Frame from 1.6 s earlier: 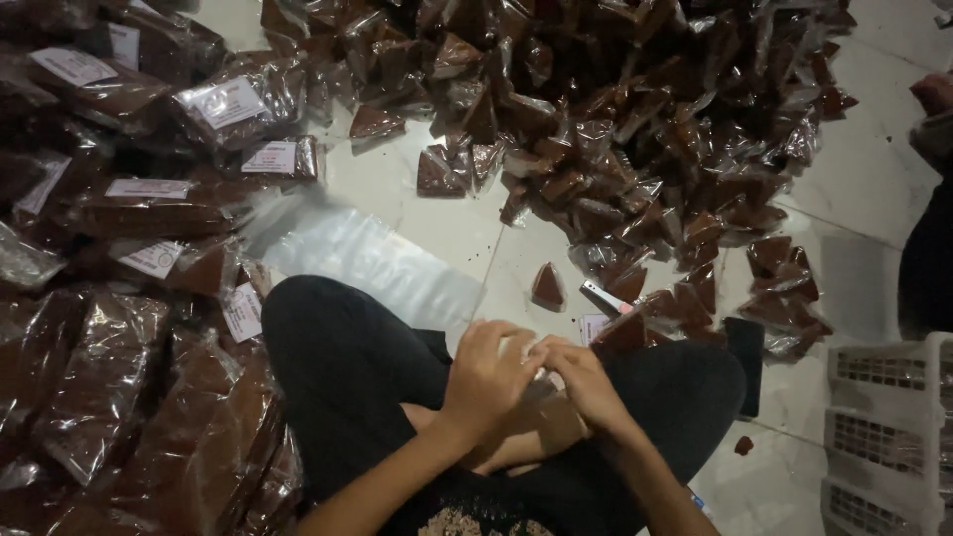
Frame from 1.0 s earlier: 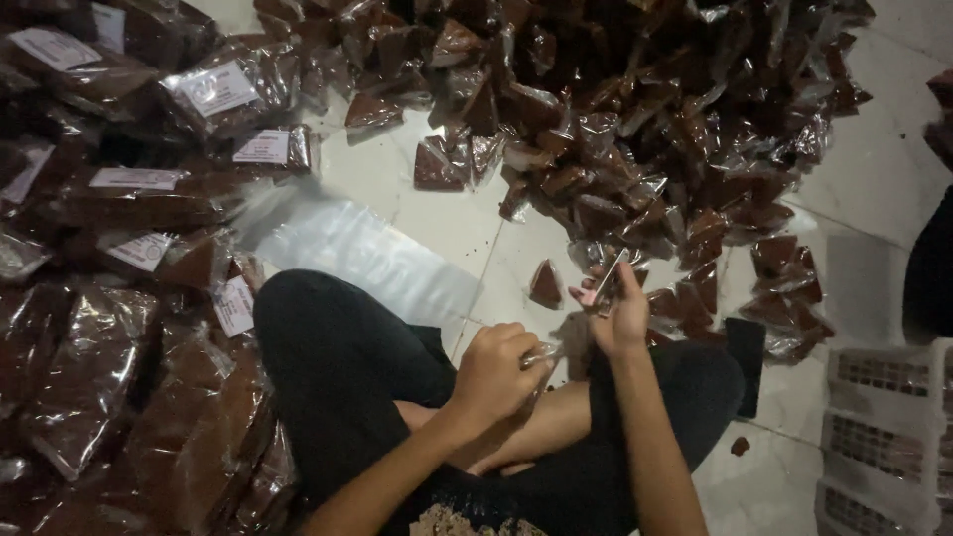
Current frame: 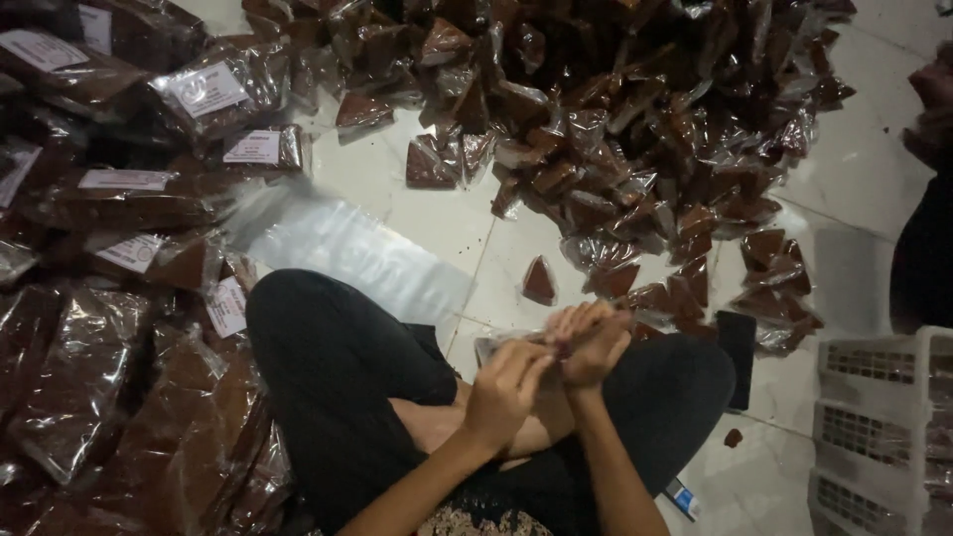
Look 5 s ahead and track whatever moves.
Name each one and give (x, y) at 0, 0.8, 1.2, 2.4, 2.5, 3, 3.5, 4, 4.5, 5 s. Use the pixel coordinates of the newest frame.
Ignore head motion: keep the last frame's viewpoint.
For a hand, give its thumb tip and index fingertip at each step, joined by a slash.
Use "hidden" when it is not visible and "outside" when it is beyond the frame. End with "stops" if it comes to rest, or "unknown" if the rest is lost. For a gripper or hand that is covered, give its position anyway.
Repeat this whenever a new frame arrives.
metal stapler with pink trim: (590, 331) (563, 317) stops
clear plastic packing bag: hidden (355, 258) (368, 270) (374, 264) (374, 264) (389, 267) (398, 265) (407, 271) (413, 266) (421, 270)
wrapped brown wedge: (538, 281) (538, 281) (538, 281) (551, 309) (565, 301) (516, 310) (517, 305) (486, 313) (466, 290) (457, 301)
left hand: (544, 362)/(546, 353) (477, 330)/(468, 286) (468, 323)/(450, 307) (533, 286)/(516, 259) (525, 292)/(521, 274) (479, 331)/(471, 318) (478, 319)/(468, 308) (473, 316)/(466, 317) (486, 333)/(481, 311) (532, 277)/(517, 254)
right hand: (621, 317)/(582, 332) (596, 262)/(609, 261) (534, 237)/(574, 221) (539, 324)/(558, 304) (562, 312)/(579, 285) (501, 319)/(533, 282) (504, 315)/(534, 283) (497, 316)/(494, 313) (494, 319)/(502, 313) (561, 287)/(581, 279)

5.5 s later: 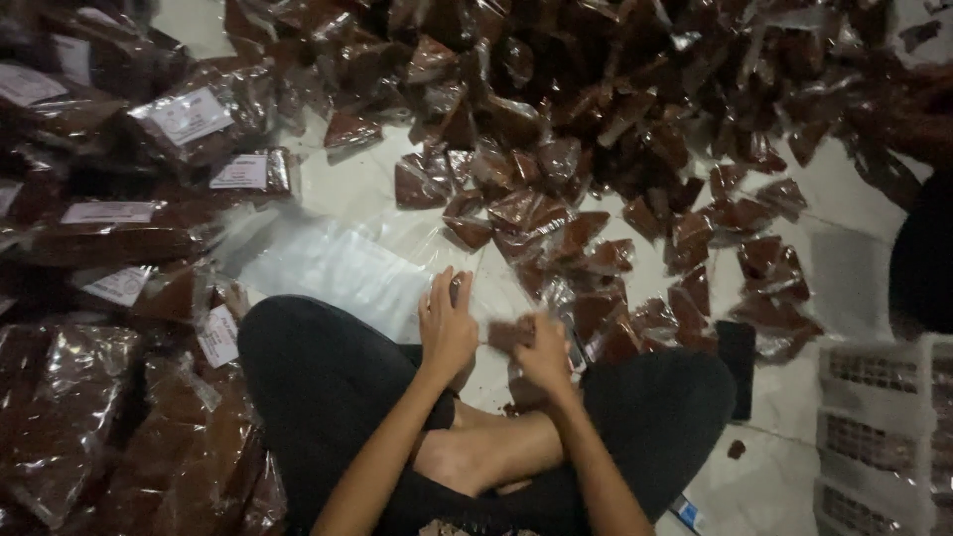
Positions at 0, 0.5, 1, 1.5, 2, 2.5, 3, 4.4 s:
metal stapler with pink trim: (575, 353) (575, 353) (575, 353) hidden hidden hidden hidden (548, 346)
clear plastic packing bag: (417, 286) (430, 289) (440, 283) stops
wrapped brown wedge: (449, 302) (439, 287) (427, 271) stops
wrapped brown wedge: (512, 333) (501, 318) (458, 280) stops
wrapped brown wedge: hidden hidden (537, 271) (521, 353) (494, 384) (517, 379) stops
left hand: (471, 319)/(469, 273) (498, 349)/(501, 298) (487, 340)/(474, 313) (516, 335)/(512, 338) (483, 325)/(479, 357) (511, 382)/(518, 368) (524, 380)/(515, 364) (531, 371)/(526, 369)
right hand: (515, 345)/(523, 324) (505, 338)/(506, 298) (522, 288)/(539, 253) (528, 327)/(534, 329) (501, 384)/(524, 350) (519, 366)/(522, 349) (527, 359)/(549, 346) (564, 311)/(540, 351)

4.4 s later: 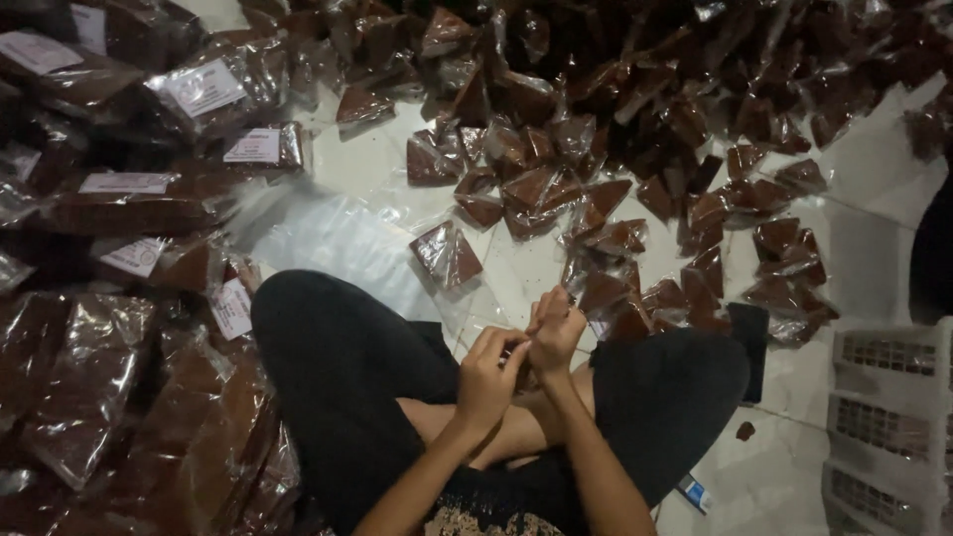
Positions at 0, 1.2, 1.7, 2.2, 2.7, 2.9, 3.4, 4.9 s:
metal stapler with pink trim: (548, 322) (534, 362) stops
clear plastic packing bag: (448, 265) (448, 265) (448, 265) (448, 265) (452, 271) (466, 281) (447, 275) (441, 258)
wrapped brown wedge: (517, 354) (484, 332) (482, 317) (488, 300) (482, 345) (495, 306) hidden hidden
wrapped brown wedge: hidden (579, 269) (555, 281) (515, 276) (493, 345) (510, 318) hidden hidden
left hand: (532, 345)/(527, 343) (496, 358)/(468, 322) (479, 319)/(472, 298) (507, 303)/(477, 264) (476, 318)/(477, 318) (488, 325)/(481, 324) (498, 319)/(492, 304) (492, 309)/(475, 263)
right hand: (565, 286)/(540, 326) (577, 289)/(607, 268) (540, 294)/(560, 286) (480, 301)/(550, 249) (489, 370)/(476, 336) (511, 310)/(508, 299) (490, 319)/(494, 307) (504, 329)/(519, 289)

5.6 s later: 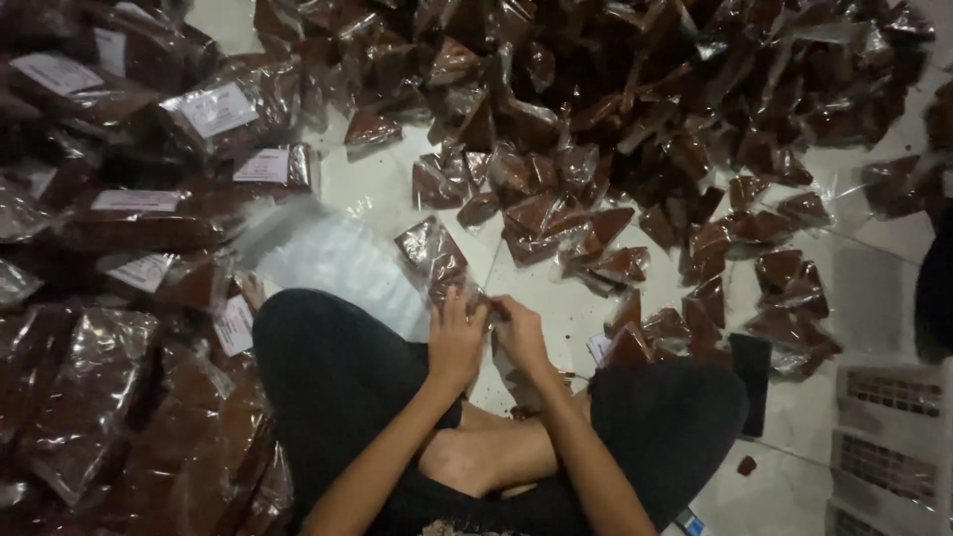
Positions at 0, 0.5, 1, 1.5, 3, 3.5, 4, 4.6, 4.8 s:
clear plastic packing bag: (441, 268) (475, 288) (454, 301) (452, 302) (451, 296) (448, 298) (448, 302) (442, 293) (429, 282)
white printed paper label: hidden hidden hidden hidden hidden hidden (601, 325) (600, 314) (553, 343)
left hand: (479, 334)/(482, 306) (496, 285)/(479, 250) (503, 325)/(484, 287) (502, 325)/(484, 289) (502, 323)/(482, 289) (499, 327)/(480, 290) (498, 325)/(478, 291) (493, 319)/(472, 282) (479, 302)/(456, 268)
right hand: (494, 324)/(488, 304) (505, 314)/(509, 308) (612, 343)/(629, 335) (605, 336)/(601, 318) (610, 347)/(615, 336) (598, 336)/(614, 291) (616, 320)/(619, 306) (616, 307)/(615, 299) (575, 330)/(570, 320)

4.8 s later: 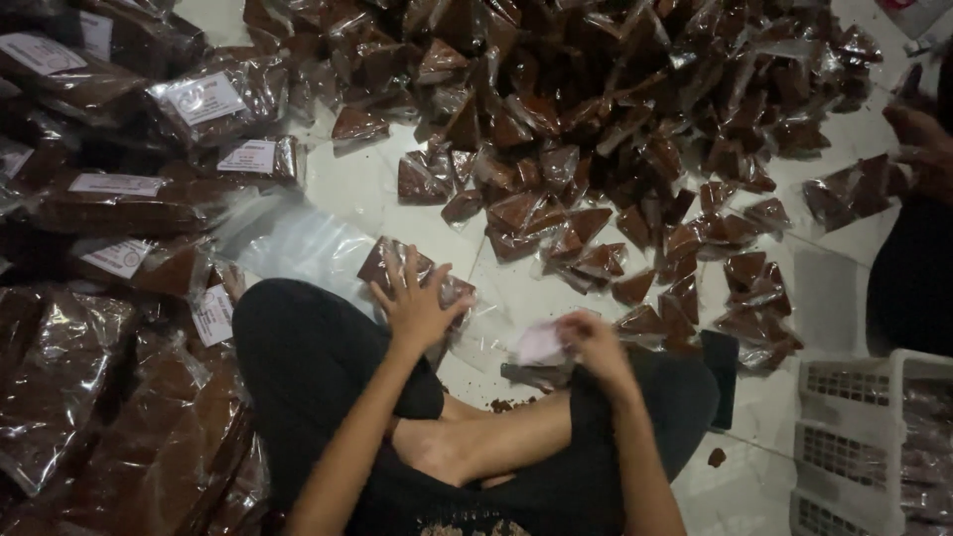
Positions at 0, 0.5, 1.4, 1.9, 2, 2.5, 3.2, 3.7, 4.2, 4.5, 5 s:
white printed paper label: (542, 344) (505, 336) (446, 297) (417, 306) (417, 306) (417, 306) (428, 295) (423, 281) (429, 285) stops
wrapped brown wedge: hidden hidden hidden hidden hidden (486, 267) (465, 254) stops
wrapped brown wedge: hidden hidden hidden hidden hidden (525, 220) (530, 289) (475, 341) hidden hidden hidden
wrapped brown wedge: hidden hidden hidden hidden hidden hidden hidden hidden (561, 320) (544, 305) (485, 340)
left hand: (470, 303)/(448, 270) (431, 280)/(420, 256) (438, 286)/(428, 261) (505, 262)/(521, 236) (520, 245)/(530, 236) (506, 268)/(484, 256) (498, 363)/(485, 324) (460, 332)/(457, 334) (477, 319)/(472, 318) (464, 325)/(461, 321) (476, 325)/(472, 329)
right hand: (564, 332)/(559, 323) (526, 340)/(525, 332) (457, 310)/(467, 321) (561, 223)/(566, 224) (542, 233)/(555, 229) (509, 235)/(528, 204) (514, 296)/(551, 263) (474, 343)/(468, 326) (544, 342)/(551, 301) (530, 319)/(559, 281) (478, 349)/(473, 330)

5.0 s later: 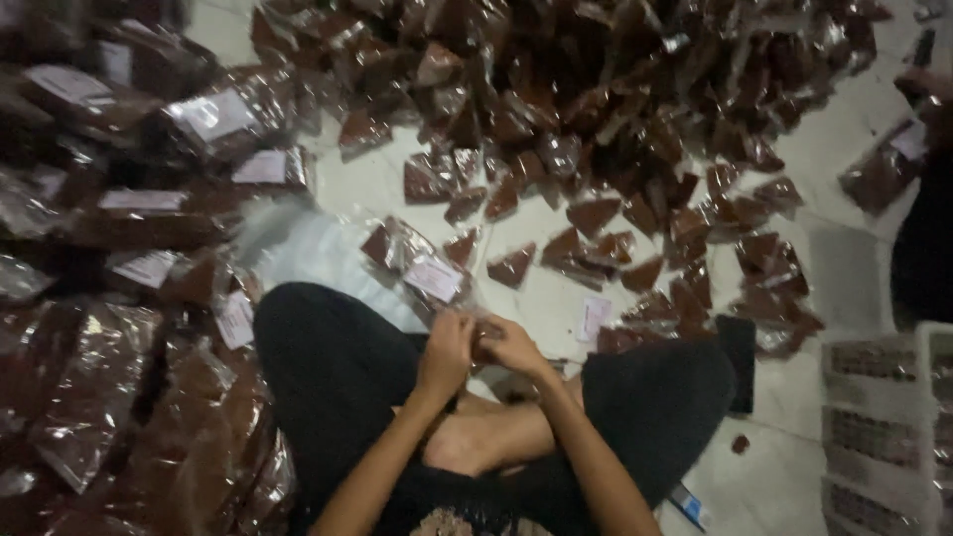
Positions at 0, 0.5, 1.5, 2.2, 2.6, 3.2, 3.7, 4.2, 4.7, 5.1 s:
metal stapler with pink trim: hidden hidden hidden hidden hidden hidden hidden (546, 315) (551, 326) (553, 290)
clear plastic packing bag: (420, 270) (417, 276) (488, 326) (525, 359) (517, 388) (512, 377) (500, 362) (505, 357) (490, 361) (385, 333)
wrapped brown wedge: (485, 337) (472, 308) hidden hidden hidden hidden hidden hidden hidden hidden
left hand: (474, 322)/(471, 326) (486, 331)/(481, 331) (527, 364)/(542, 288) (528, 357)/(521, 359) (528, 394)/(508, 387) (520, 376)/(505, 364) (505, 378)/(496, 342) (512, 352)/(505, 353) (524, 381)/(528, 340) (420, 367)/(383, 295)
right hand: (479, 346)/(474, 328) (481, 318)/(481, 308) (548, 323)/(543, 358) (571, 357)/(585, 369) (522, 390)/(543, 336) (508, 378)/(511, 365) (524, 359)/(522, 340) (569, 278)/(546, 299) (546, 317)/(543, 337) (549, 294)/(552, 301)

